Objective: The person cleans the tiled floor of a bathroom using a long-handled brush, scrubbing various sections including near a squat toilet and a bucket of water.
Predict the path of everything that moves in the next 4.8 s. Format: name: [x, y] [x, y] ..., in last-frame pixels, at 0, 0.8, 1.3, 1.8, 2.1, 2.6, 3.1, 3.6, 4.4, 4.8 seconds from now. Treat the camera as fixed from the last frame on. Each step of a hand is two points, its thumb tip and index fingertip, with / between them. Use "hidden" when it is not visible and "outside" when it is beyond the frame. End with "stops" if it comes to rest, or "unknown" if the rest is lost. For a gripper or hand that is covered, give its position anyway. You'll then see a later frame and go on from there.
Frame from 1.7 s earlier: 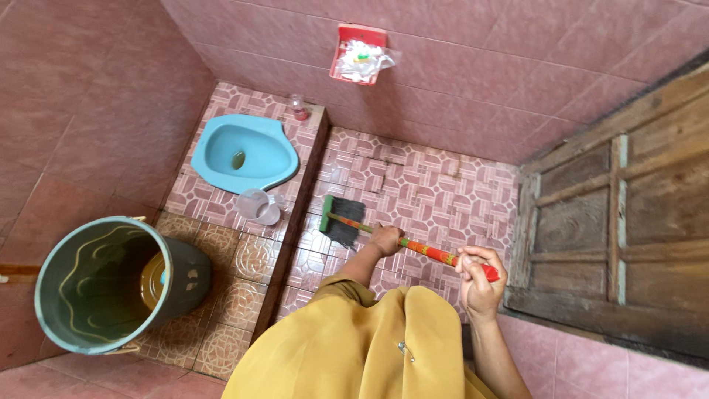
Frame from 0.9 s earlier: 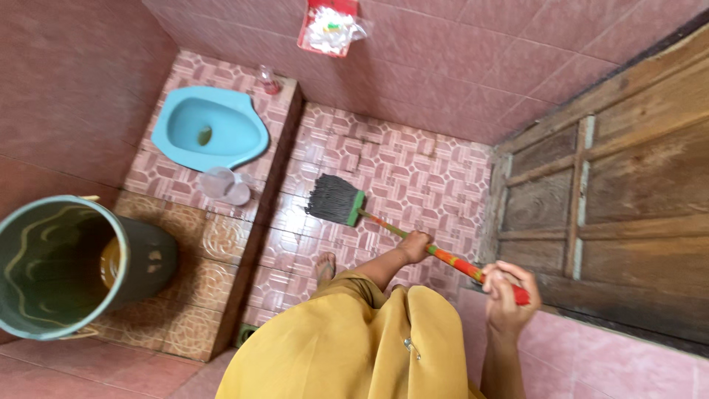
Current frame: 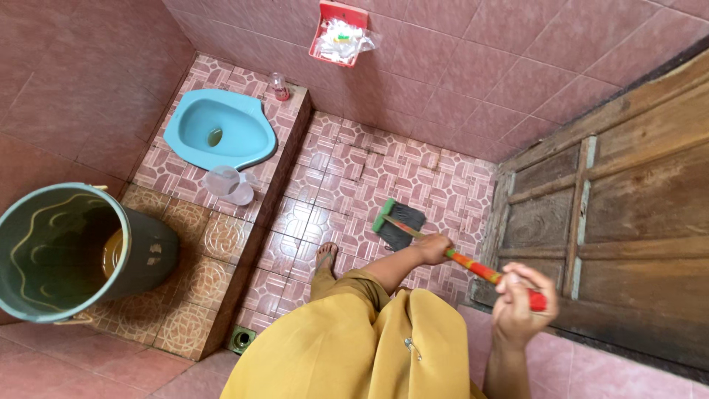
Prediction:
long-handled brush with green head and red patterned handle: [417, 234] [328, 152] [389, 211] [450, 261] [425, 228] [345, 151] [331, 134] [388, 199] [418, 225] [365, 165]
left hand: [452, 262]/[448, 255] [361, 183]/[359, 181] [422, 244]/[422, 238] [494, 303]/[491, 296] [463, 267]/[463, 263] [381, 190]/[378, 188] [369, 172]/[365, 167] [424, 231]/[422, 226] [454, 270]/[456, 269] [393, 209]/[397, 211]
right hand: [516, 277]/[524, 269] [403, 192]/[406, 183] [479, 256]/[483, 244] [584, 331]/[583, 330] [529, 276]/[538, 271] [421, 192]/[424, 182] [406, 162]/[407, 153] [473, 231]/[475, 221] [531, 284]/[533, 279] [436, 210]/[438, 201]

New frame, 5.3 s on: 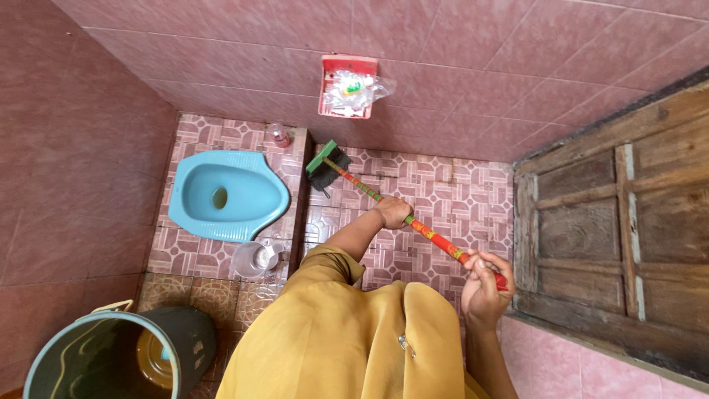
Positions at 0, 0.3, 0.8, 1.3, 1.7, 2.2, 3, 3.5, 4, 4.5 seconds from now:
long-handled brush with green head and red patterned handle: [374, 195] [380, 200] [453, 256] [523, 302] [468, 258] [399, 214] [424, 254] [503, 319] [497, 304] [407, 230]
left hand: [406, 223]/[403, 221] [410, 223]/[410, 222] [473, 280]/[481, 276] [557, 333]/[562, 327] [492, 277]/[494, 272] [424, 235]/[423, 234] [451, 270]/[448, 265] [532, 340]/[531, 335] [530, 331]/[533, 325] [435, 254]/[435, 251]
right hand: [480, 265]/[484, 256] [478, 263]/[482, 254] [573, 335]/[579, 325] outside [587, 305]/[600, 298] [495, 272]/[499, 263] [529, 315]/[535, 307] outside [658, 393]/[675, 389] [513, 299]/[518, 289]

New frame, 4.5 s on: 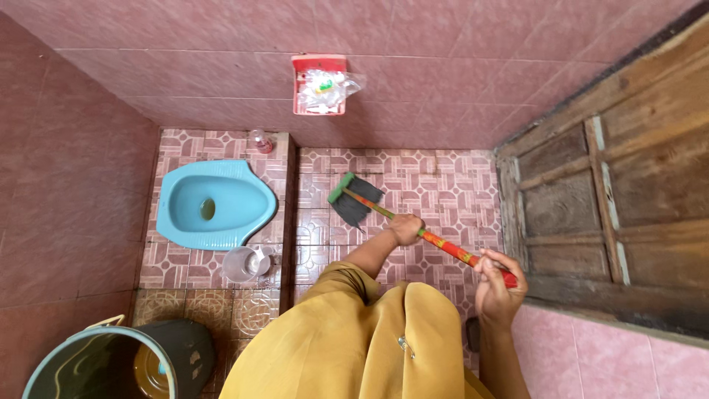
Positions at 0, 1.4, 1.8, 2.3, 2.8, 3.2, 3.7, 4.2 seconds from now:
long-handled brush with green head and red patterned handle: [387, 214] [454, 206] [438, 197] [360, 192] [361, 184] [432, 221] [549, 289] [456, 256]
left hand: [419, 237]/[419, 234] [479, 236]/[484, 227] [467, 222]/[468, 217] [388, 210]/[390, 208] [390, 200]/[393, 199] [455, 247]/[459, 244] [568, 326]/[564, 323] [477, 284]/[479, 276]
right hand: [487, 265]/[491, 254] [562, 253]/[571, 239] [530, 231]/[540, 216] [434, 223]/[436, 213] [445, 213]/[446, 202] [530, 269]/[536, 256] outside [557, 313]/[567, 306]

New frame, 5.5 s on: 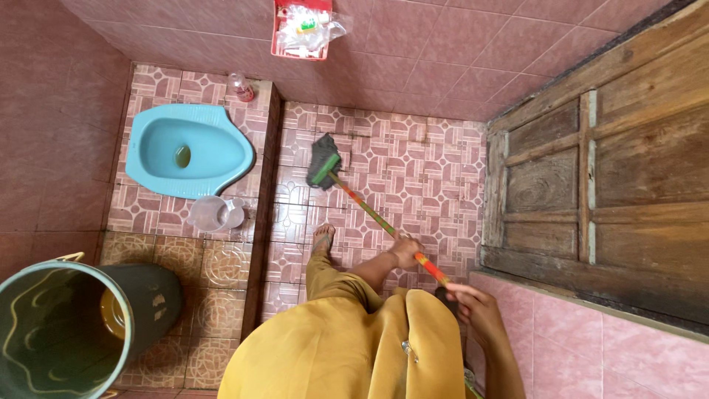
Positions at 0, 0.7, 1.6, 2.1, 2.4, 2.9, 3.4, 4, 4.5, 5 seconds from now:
long-handled brush with green head and red patterned handle: [377, 217] [411, 233] [361, 168] [383, 204] [408, 234] [412, 231] [378, 173] [393, 190] [417, 236] [396, 209]
left hand: [422, 263]/[420, 258] [454, 286]/[444, 276] [384, 202]/[385, 201] [412, 248]/[415, 240] [439, 290]/[441, 279] [453, 287]/[445, 277] [408, 215]/[410, 213] [425, 222]/[422, 218] [446, 276]/[446, 272] [420, 251]/[422, 247]
right hand: [459, 295]/[450, 285] [496, 313]/[489, 302] [409, 234]/[405, 226] [442, 283]/[437, 274] [482, 331]/[475, 318] [480, 317]/[481, 304] [433, 227]/[432, 222] [440, 242]/[440, 236] [478, 305]/[480, 303] [448, 270]/[446, 262]

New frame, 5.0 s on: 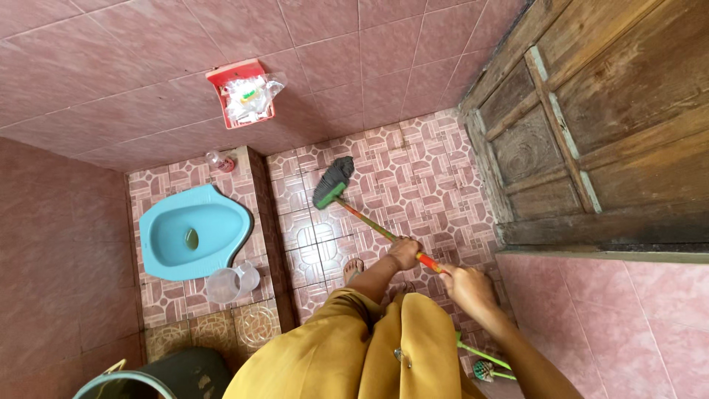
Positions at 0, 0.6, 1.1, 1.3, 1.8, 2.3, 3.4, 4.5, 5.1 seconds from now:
long-handled brush with green head and red patterned handle: [379, 229] [330, 198] [404, 240] [429, 261] [416, 251] [362, 203] [453, 273] [385, 186] [412, 216]
left hand: [418, 260]/[420, 256] [366, 222]/[367, 219] [449, 281]/[451, 275] [482, 315]/[478, 305] [462, 289]/[461, 285] [401, 230]/[400, 229] [508, 308]/[503, 300] [412, 225]/[411, 219] [441, 253]/[442, 247]
right hand: [442, 275]/[439, 266] [383, 239]/[380, 230] [477, 306]/[475, 293] [515, 338]/[513, 324] [491, 315]/[490, 304] [414, 242]/[414, 236] [624, 382]/[616, 358] [430, 252]/[432, 243] [468, 289]/[470, 277]

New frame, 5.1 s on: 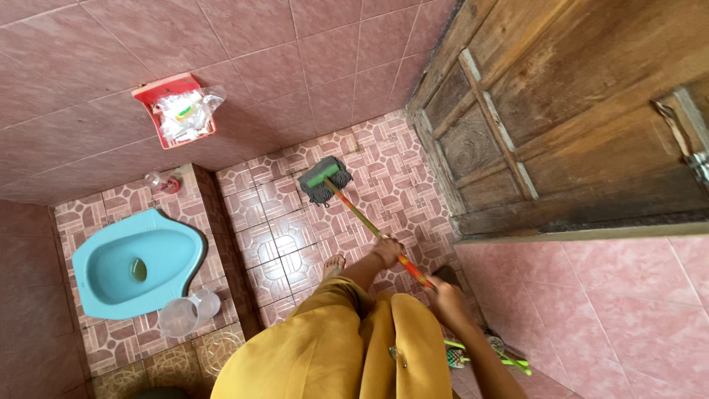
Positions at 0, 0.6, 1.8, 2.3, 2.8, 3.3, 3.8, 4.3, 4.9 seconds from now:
long-handled brush with green head and red patterned handle: [367, 223] [424, 285] [335, 190] [413, 229] [442, 232] [360, 168] [309, 150] [388, 125] [445, 97]
left hand: [399, 256]/[399, 250] [465, 320]/[457, 311] [370, 212]/[360, 210] [442, 245]/[439, 240] [468, 246]/[466, 241] [386, 186]/[388, 184] [337, 167]/[338, 165] [416, 143]/[411, 144] [472, 125]/[460, 123]
right hand: [426, 290]/[426, 277] [534, 367]/[529, 352] [390, 225]/[384, 222] [503, 265]/[496, 255] [635, 307]/[638, 307] [456, 184]/[455, 170] [417, 157]/[416, 147] [494, 123]/[493, 111] [531, 122]/[536, 106]

